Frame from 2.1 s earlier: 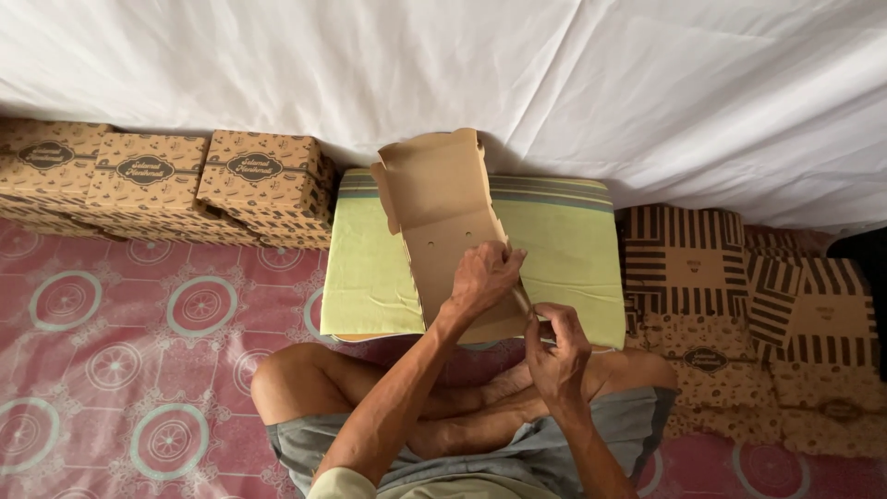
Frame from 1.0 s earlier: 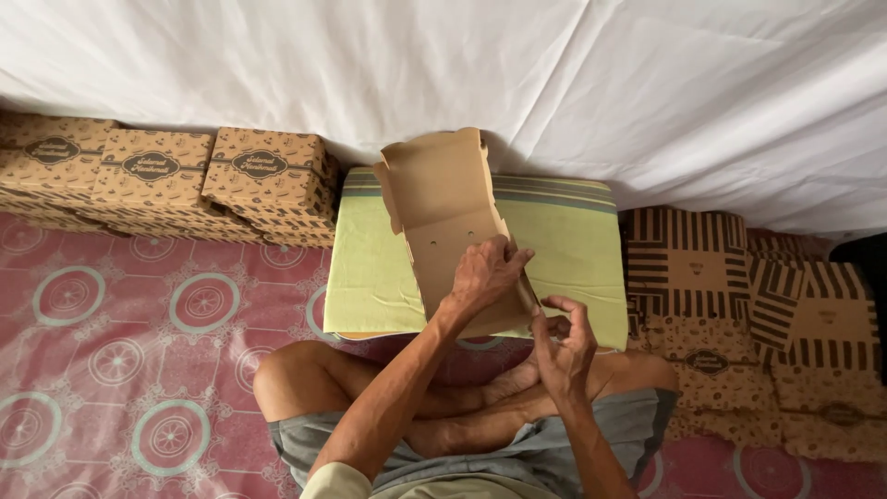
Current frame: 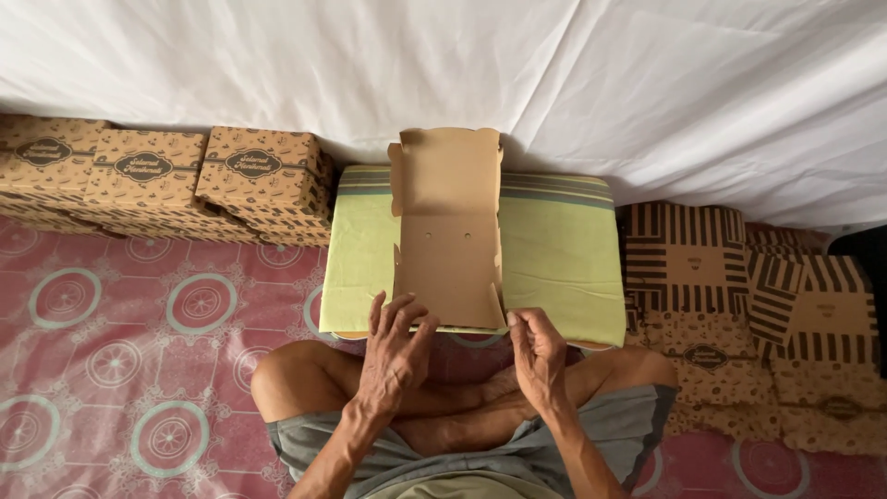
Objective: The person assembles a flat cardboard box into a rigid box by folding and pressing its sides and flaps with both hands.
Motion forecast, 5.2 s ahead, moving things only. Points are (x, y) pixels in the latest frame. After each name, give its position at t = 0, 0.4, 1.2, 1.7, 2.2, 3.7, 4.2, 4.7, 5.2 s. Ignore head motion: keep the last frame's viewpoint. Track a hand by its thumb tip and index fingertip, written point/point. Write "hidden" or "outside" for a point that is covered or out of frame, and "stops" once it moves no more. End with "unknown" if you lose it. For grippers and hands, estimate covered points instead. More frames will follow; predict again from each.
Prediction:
left hand: (425, 336)/(437, 315) (475, 321)/(468, 315) (506, 307)/(488, 325) (504, 310)/(491, 325) (496, 309)/(487, 323) (497, 312)/(485, 309) (501, 311)/(485, 295) (499, 312)/(484, 294) (503, 310)/(488, 312)
right hand: (510, 321)/(506, 320) (500, 312)/(501, 310) (528, 304)/(521, 319) (522, 308)/(515, 321) (514, 312)/(508, 322) (513, 313)/(512, 322) (513, 314)/(512, 321) (507, 319)/(508, 326) (505, 320)/(506, 327)

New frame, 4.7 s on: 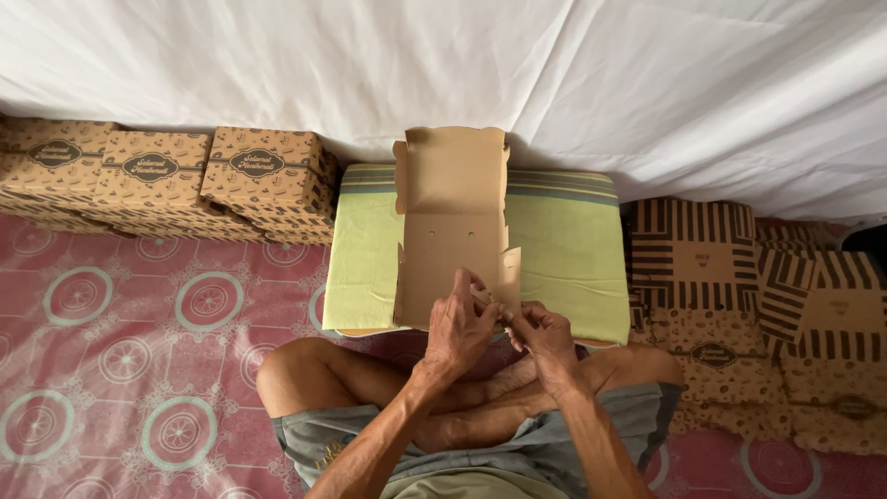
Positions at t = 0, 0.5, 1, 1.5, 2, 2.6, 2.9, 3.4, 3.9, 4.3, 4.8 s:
left hand: (497, 308)/(481, 291) (501, 306)/(486, 309) (500, 303)/(484, 314) (499, 304)/(487, 319) (488, 301)/(482, 310) (497, 314)/(493, 318) stops

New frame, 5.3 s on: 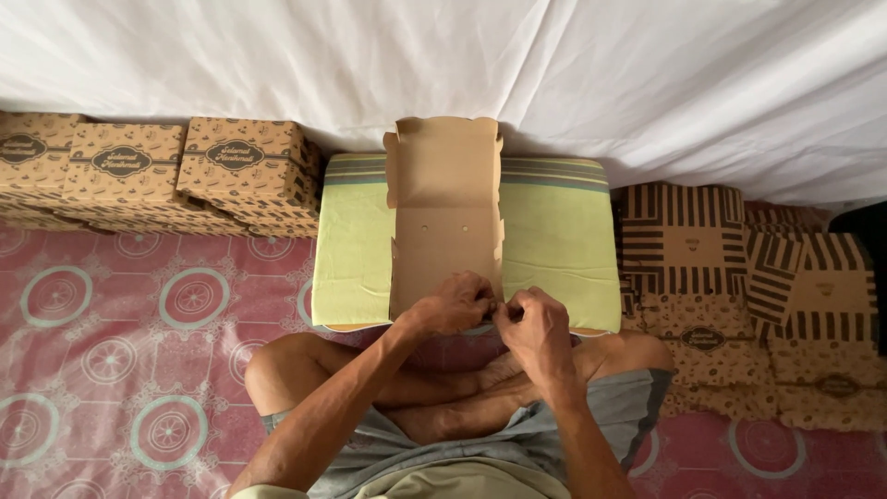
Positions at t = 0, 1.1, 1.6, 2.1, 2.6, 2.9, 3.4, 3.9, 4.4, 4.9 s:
brown cardboard box with hinged lid: (445, 225) (437, 232) (442, 239) (438, 240) (436, 238) (437, 238) (437, 236) (439, 236) (442, 226) (470, 230)
left hand: (488, 300)/(488, 309) (359, 236)/(355, 245) (377, 241)/(367, 252) (381, 259)/(384, 265) (381, 258)/(384, 266) (382, 258)/(385, 265) (381, 259)/(385, 268) (385, 257)/(388, 263) (387, 260)/(388, 267) (428, 280)/(419, 273)
right hand: (502, 308)/(510, 319) (519, 291)/(531, 301) (544, 253)/(555, 264) (530, 235)/(537, 249) (528, 236)/(528, 233) (530, 240)/(541, 222) (538, 236)/(540, 217) (464, 309)/(456, 300) (463, 306)/(457, 298) (466, 304)/(458, 278)

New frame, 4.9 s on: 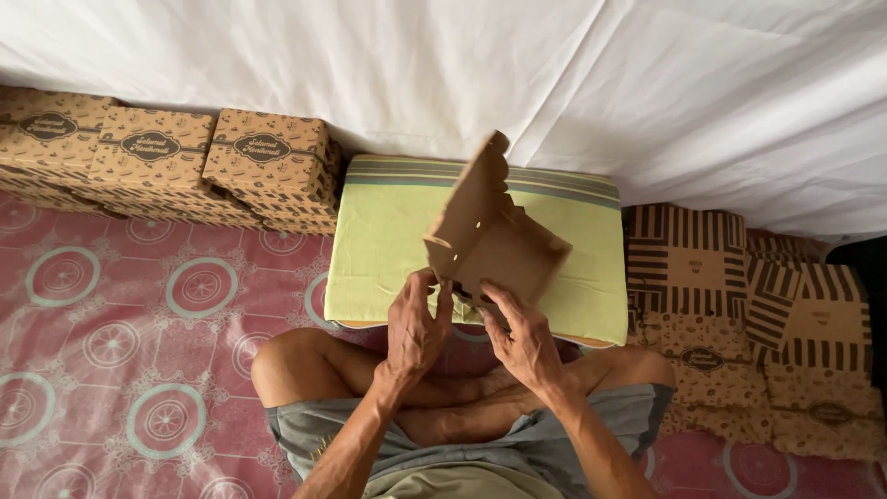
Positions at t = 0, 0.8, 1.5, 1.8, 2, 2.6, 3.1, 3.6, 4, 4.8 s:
brown cardboard box with hinged lid: (492, 238) (506, 245) (516, 243) (519, 245) (528, 255) (532, 275) (528, 264) stops
left hand: (447, 284)/(440, 276) (453, 290)/(449, 286) (454, 289)/(449, 281) (460, 280)/(456, 253) (460, 273)/(466, 254) (446, 259)/(466, 244) (458, 272)/(451, 268) (450, 271)/(448, 276) (447, 273)/(449, 274) (455, 265)/(456, 277)
right hand: (482, 310)/(476, 285) (465, 305)/(458, 298) (467, 298)/(467, 290) (460, 301)/(466, 288) (466, 290)/(467, 285) (477, 286)/(489, 288) (474, 271)/(475, 280) (468, 265)/(467, 274) (465, 265)/(467, 275) (455, 261)/(461, 272)

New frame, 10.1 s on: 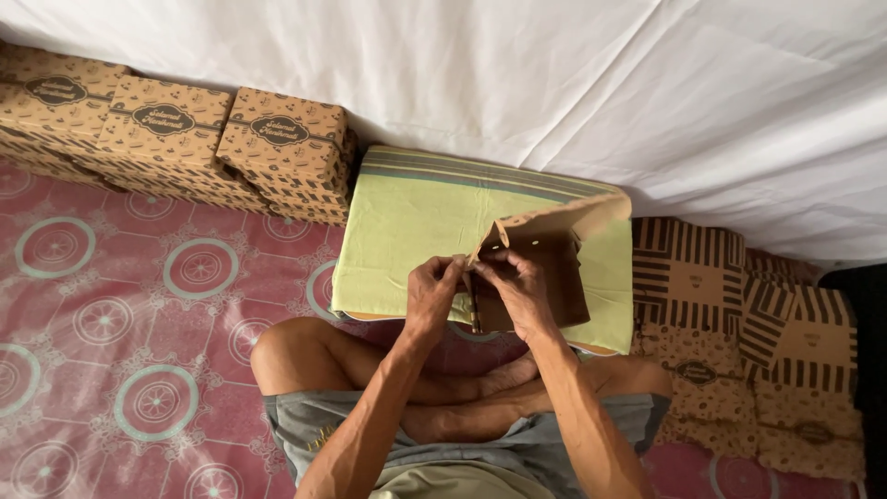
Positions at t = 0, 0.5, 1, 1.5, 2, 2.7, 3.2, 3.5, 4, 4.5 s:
brown cardboard box with hinged lid: (539, 261) (537, 259) (538, 260) (535, 258) (537, 259) (536, 260) (531, 258) (527, 257) (525, 255) (505, 270)
left hand: (464, 261)/(466, 270) (463, 261)/(464, 269) (463, 262)/(466, 270) (462, 264)/(463, 273) (463, 264)/(464, 274) (468, 261)/(466, 274) (485, 263)/(463, 276) (476, 253)/(460, 268) (469, 268)/(457, 266) (451, 248)/(448, 246)
right hand: (467, 266)/(473, 261) (477, 259)/(474, 261) (476, 264)/(476, 264) (476, 267)/(475, 265) (480, 265)/(481, 263) (480, 263)/(477, 259) (487, 276)/(490, 269) (490, 269)/(499, 269) (552, 270)/(554, 259) (549, 297)/(555, 288)

